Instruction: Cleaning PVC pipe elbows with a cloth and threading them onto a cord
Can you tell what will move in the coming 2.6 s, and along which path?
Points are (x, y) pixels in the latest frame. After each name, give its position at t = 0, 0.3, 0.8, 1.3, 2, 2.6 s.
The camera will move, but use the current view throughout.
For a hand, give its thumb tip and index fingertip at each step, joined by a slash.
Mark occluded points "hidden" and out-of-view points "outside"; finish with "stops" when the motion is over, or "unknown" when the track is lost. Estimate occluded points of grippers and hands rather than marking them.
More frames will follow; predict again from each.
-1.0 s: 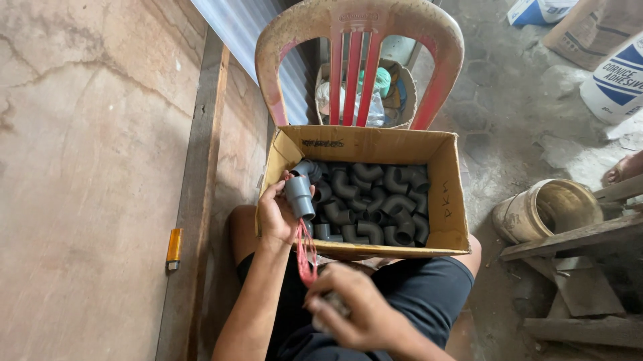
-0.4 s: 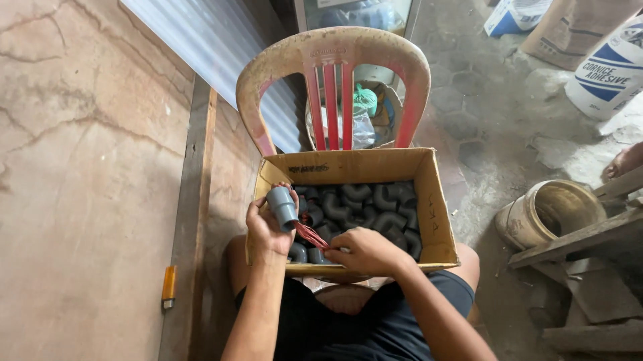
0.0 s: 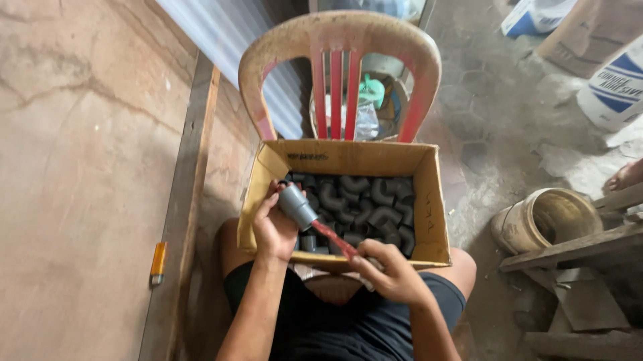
grey PVC reducer fitting: (297, 207) (317, 193) (357, 194) (353, 181) (321, 189) (355, 205)
red plastic cord: (337, 242) (372, 223) (385, 182) (394, 160) (364, 192) (384, 189)
white cloth: (372, 269) (400, 257) (403, 214) (423, 178) (397, 197) (408, 190)
grey PVC elbow: hidden hidden hidden (315, 217) (301, 209) (324, 216)
left hand: (276, 193)/(277, 180) (292, 188)/(291, 168) (335, 208)/(340, 186) (332, 185)/(334, 187) (310, 178)/(315, 178) (324, 235)/(313, 204)
right hand: (354, 260)/(354, 264) (386, 248)/(391, 249) (406, 184)/(407, 191) (433, 148)/(431, 159) (378, 196)/(394, 192) (396, 178)/(406, 184)

